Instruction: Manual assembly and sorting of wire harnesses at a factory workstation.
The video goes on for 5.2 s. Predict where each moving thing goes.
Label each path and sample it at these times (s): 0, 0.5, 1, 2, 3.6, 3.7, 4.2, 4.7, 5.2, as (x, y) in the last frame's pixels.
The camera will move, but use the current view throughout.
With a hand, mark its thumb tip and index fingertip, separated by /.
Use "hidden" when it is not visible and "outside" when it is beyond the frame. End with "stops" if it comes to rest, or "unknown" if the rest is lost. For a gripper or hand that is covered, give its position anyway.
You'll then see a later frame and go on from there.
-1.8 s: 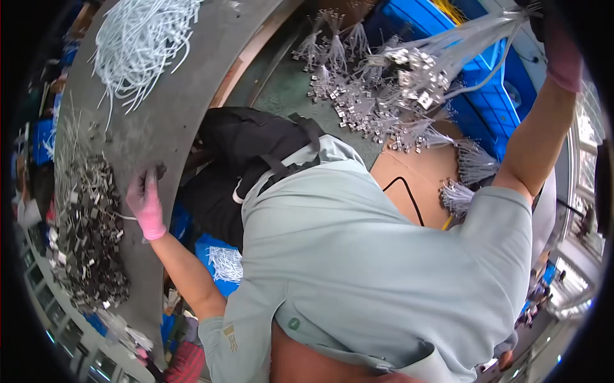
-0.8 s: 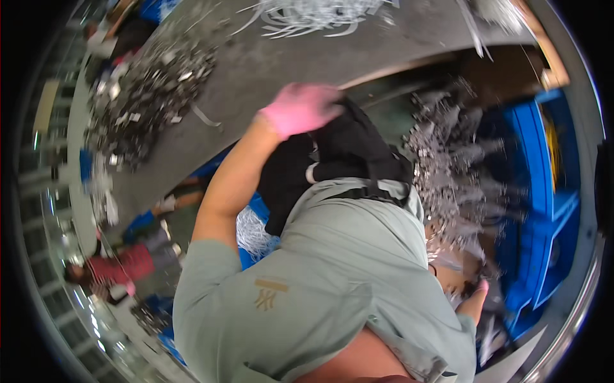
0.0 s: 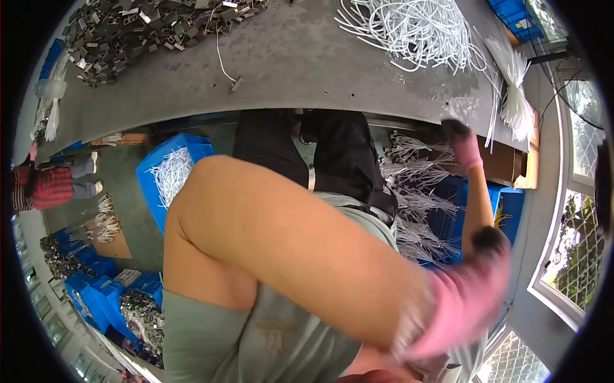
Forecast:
small bunch of white sleeves: hidden (401, 36) (415, 53) (306, 71) outside outside outside outside (242, 53)
thin wire with metal connector: (219, 53) (219, 53) (219, 53) (219, 53) (240, 128) (240, 142) (252, 106) (288, 75) (259, 68)
left hand: (451, 282)/(454, 268) (241, 181)/(235, 169) (252, 160)/(247, 149) (333, 106)/(332, 110) (214, 226)/(223, 238) (219, 231)/(226, 242) (228, 186)/(238, 199) (260, 157)/(267, 175) (255, 135)/(267, 161)
right hand: (447, 132)/(446, 126) (395, 38)/(403, 42) (408, 49)/(415, 60) (327, 130)/(322, 128) outside (317, 35)/(313, 30) outside outside (279, 77)/(270, 74)

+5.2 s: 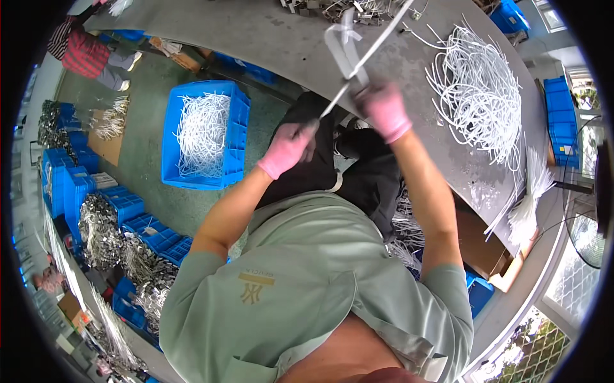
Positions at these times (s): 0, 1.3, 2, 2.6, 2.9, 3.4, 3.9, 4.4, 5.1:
small bunch of white sleeves: (341, 50) (424, 95) (393, 48) (431, 58) (437, 66) (272, 11) (335, 26) (347, 42) (384, 29)
thin wire with metal connector: (355, 72) (428, 39) stops
thin wire with metal connector: hidden (323, 16) (293, 96) (317, 88) (327, 85) (363, 55) (399, 58) (418, 43) (428, 18)
left hand: (316, 124)/(311, 151) (318, 49)/(315, 40) (233, 187)/(235, 175) (234, 175)/(234, 156) (235, 175)/(237, 155) (291, 160)/(305, 138) (321, 117)/(325, 110) (375, 66)/(371, 63) (393, 44)/(397, 54)
right hand: (360, 87)/(353, 80) (400, 92)/(390, 92) (355, 45)/(348, 44) (410, 47)/(402, 44) (414, 54)/(409, 51) (348, 70)/(337, 73) (374, 69)/(359, 71) (374, 79)/(371, 84) (409, 52)/(402, 63)

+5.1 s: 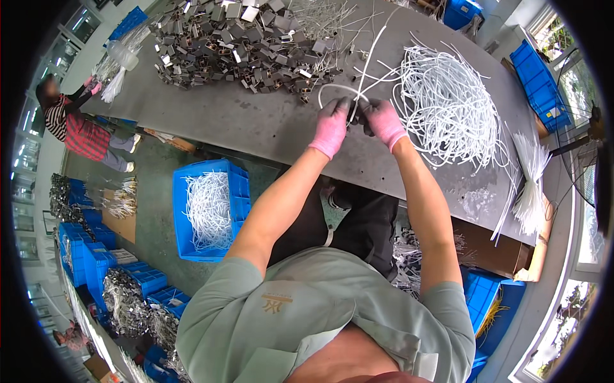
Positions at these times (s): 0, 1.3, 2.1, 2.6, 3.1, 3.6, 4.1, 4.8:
small bunch of white sleeves: (334, 86) (379, 106) (366, 89) (380, 95) (358, 81) (331, 117) (374, 90) hidden
thin wire with metal connector: (367, 59) (371, 77) hidden hidden hidden hidden hidden hidden
thin wire with metal connector: hidden (320, 77) (289, 167) (296, 166) (301, 166) (319, 155) (368, 95) (359, 95)
left hand: (344, 98)/(352, 105) (315, 83)/(300, 76) (234, 244)/(230, 250) (229, 237)/(226, 243) (254, 211)/(250, 221) (291, 180)/(291, 189) (332, 114)/(328, 112) (339, 141)/(336, 134)
right hand: (360, 100)/(359, 112) (370, 127)/(363, 127) (330, 97)/(324, 97) (349, 95)/(344, 97) (332, 114)/(329, 121) (315, 148)/(319, 155) (348, 116)/(347, 122) (404, 126)/(404, 124)

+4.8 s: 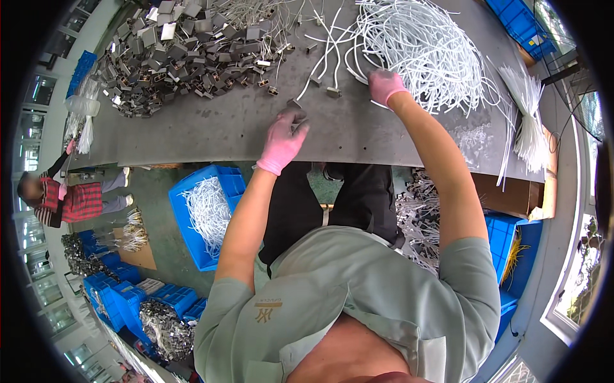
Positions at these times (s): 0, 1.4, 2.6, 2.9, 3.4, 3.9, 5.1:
bunch of white sleeves: (376, 77) (376, 81) (342, 92) (357, 81) (352, 99) (307, 98) (306, 91)
thin wire with metal connector: hidden hidden hidden hidden (281, 69) (273, 187) (274, 156)
left hand: (306, 124)/(302, 117) (357, 97)/(359, 88) (335, 113)/(348, 111) (322, 120)/(316, 109) (278, 88)/(273, 84) (249, 240)/(252, 248) (248, 208)/(254, 222)
right hand: (377, 86)/(376, 84) (376, 101)/(371, 96) (349, 78)/(333, 82) (351, 87)/(343, 84) (345, 106)/(337, 100) (299, 104)/(295, 101) (300, 98)/(303, 101)

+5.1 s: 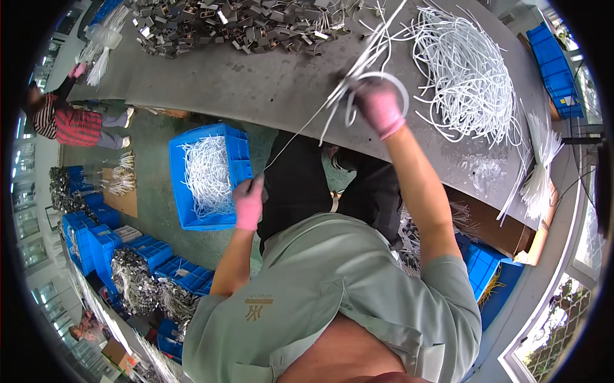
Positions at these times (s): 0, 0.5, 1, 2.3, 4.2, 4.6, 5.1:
bunch of white sleeves: (355, 75) (341, 80) (381, 76) (371, 60) (371, 86) (371, 79) (325, 79)
thin wire with metal connector: (302, 129) (338, 76) hidden hidden hidden hidden hidden
thin wire with metal connector: hidden hidden (331, 44) (296, 126) (369, 52) hidden hidden
left hand: (258, 176)/(260, 193) (306, 106)/(304, 101) (327, 62)/(315, 52) (241, 207)/(239, 216) (343, 78)/(331, 73) (372, 105)/(374, 107) (322, 71)/(329, 74)
right hand: (347, 79)/(347, 84) (323, 92)/(323, 98) (384, 71)/(372, 66) (383, 40)/(372, 38) (360, 70)/(359, 79) (384, 49)/(369, 51) (347, 102)/(349, 103)

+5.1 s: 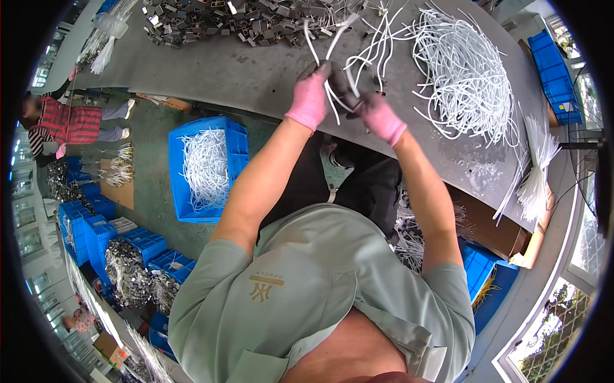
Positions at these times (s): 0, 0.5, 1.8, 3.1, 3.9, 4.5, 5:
bunch of white sleeves: (328, 72) (369, 77) (374, 38) (397, 48) (386, 73) (359, 63) (373, 49)
thin wire with metal connector: hidden hidden hidden hidden (321, 76) (293, 136) (298, 130)
left hand: (325, 64)/(332, 67) (349, 70)/(349, 62) (236, 203)/(236, 210) (305, 41)/(292, 21) (288, 77)/(286, 64) (245, 202)/(243, 207) (227, 201)/(231, 207)
right hand: (348, 95)/(350, 97) (363, 101)/(359, 106) (352, 38)/(347, 41) (391, 51)/(387, 60) (373, 85)/(364, 81) (329, 70)/(324, 70) (360, 54)/(353, 54)

